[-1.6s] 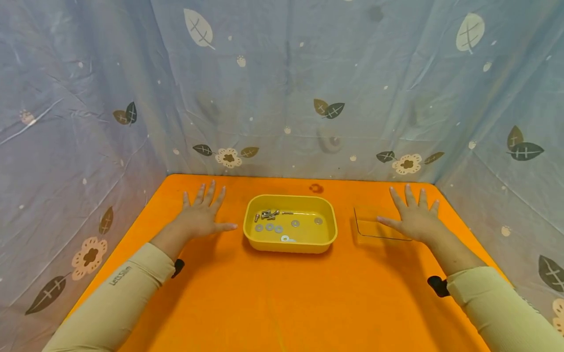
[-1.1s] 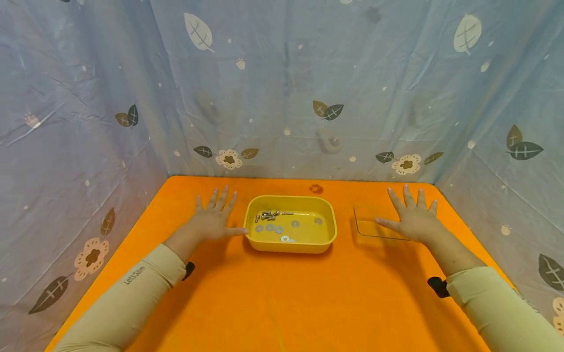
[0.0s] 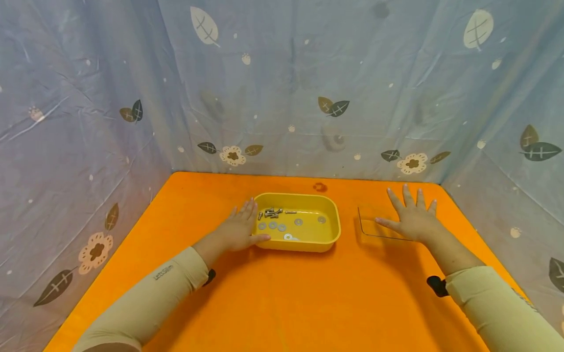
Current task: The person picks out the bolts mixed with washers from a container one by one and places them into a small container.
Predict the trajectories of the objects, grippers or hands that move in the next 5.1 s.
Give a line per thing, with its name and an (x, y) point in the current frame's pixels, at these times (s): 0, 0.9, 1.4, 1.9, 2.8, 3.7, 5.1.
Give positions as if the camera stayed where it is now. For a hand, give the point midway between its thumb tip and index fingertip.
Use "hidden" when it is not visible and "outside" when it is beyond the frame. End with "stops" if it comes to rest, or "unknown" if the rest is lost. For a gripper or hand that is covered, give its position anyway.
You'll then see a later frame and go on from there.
right hand: (386, 204) (377, 195) (360, 187) (335, 179) (306, 185) (299, 190) (291, 218)

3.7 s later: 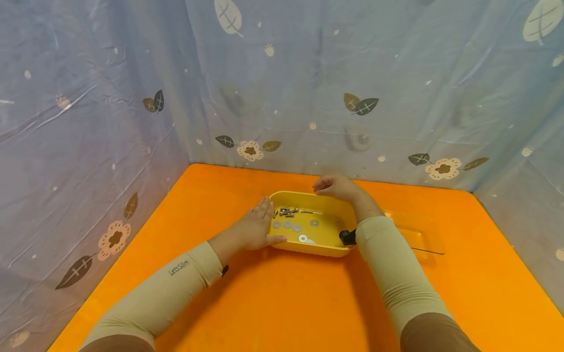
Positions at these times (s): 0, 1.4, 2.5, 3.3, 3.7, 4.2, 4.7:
right hand: (317, 191) (307, 220) stops

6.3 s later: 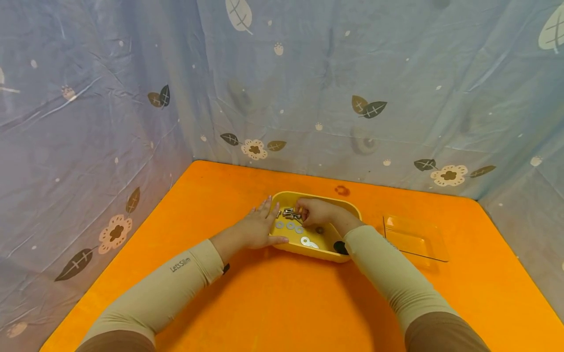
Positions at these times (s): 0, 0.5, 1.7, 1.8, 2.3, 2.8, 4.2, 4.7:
small silver bolt: hidden hidden (300, 205) (301, 202) (319, 192) (351, 187) (433, 218) (421, 256)
right hand: (301, 222) (300, 222) (301, 209) (303, 206) (318, 194) (351, 188) (430, 219) (430, 217)

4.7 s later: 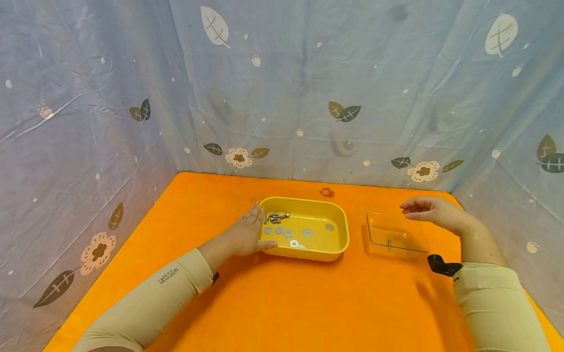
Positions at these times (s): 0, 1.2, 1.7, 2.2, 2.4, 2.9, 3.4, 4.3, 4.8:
right hand: (407, 212) (344, 193) (313, 195) (296, 200) (293, 202) (291, 214) (291, 218) (288, 220) (284, 221)

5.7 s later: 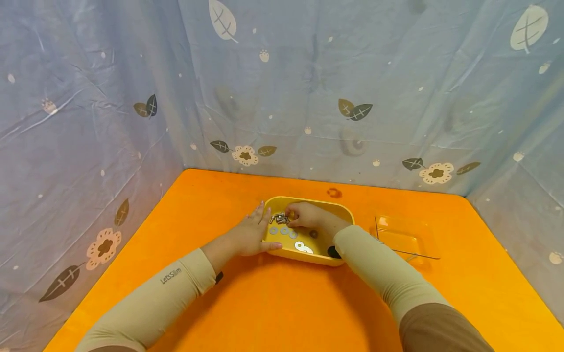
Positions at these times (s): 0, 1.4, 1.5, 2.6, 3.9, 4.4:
small silver bolt: hidden hidden hidden (294, 221) (298, 208) (321, 201)
right hand: (288, 223) (292, 227) (292, 226) (294, 227) (298, 210) (322, 203)

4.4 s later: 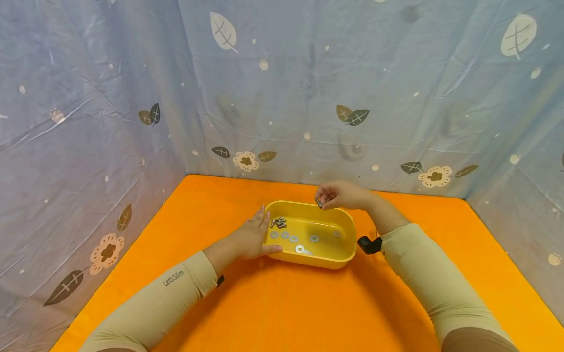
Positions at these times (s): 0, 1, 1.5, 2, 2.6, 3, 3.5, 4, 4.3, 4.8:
small silver bolt: (319, 203) (392, 207) (409, 218) (397, 249) stops
right hand: (321, 206) (392, 205) (407, 216) (408, 221) (399, 212) (378, 201) (346, 195) (316, 199) (303, 200) (289, 209)

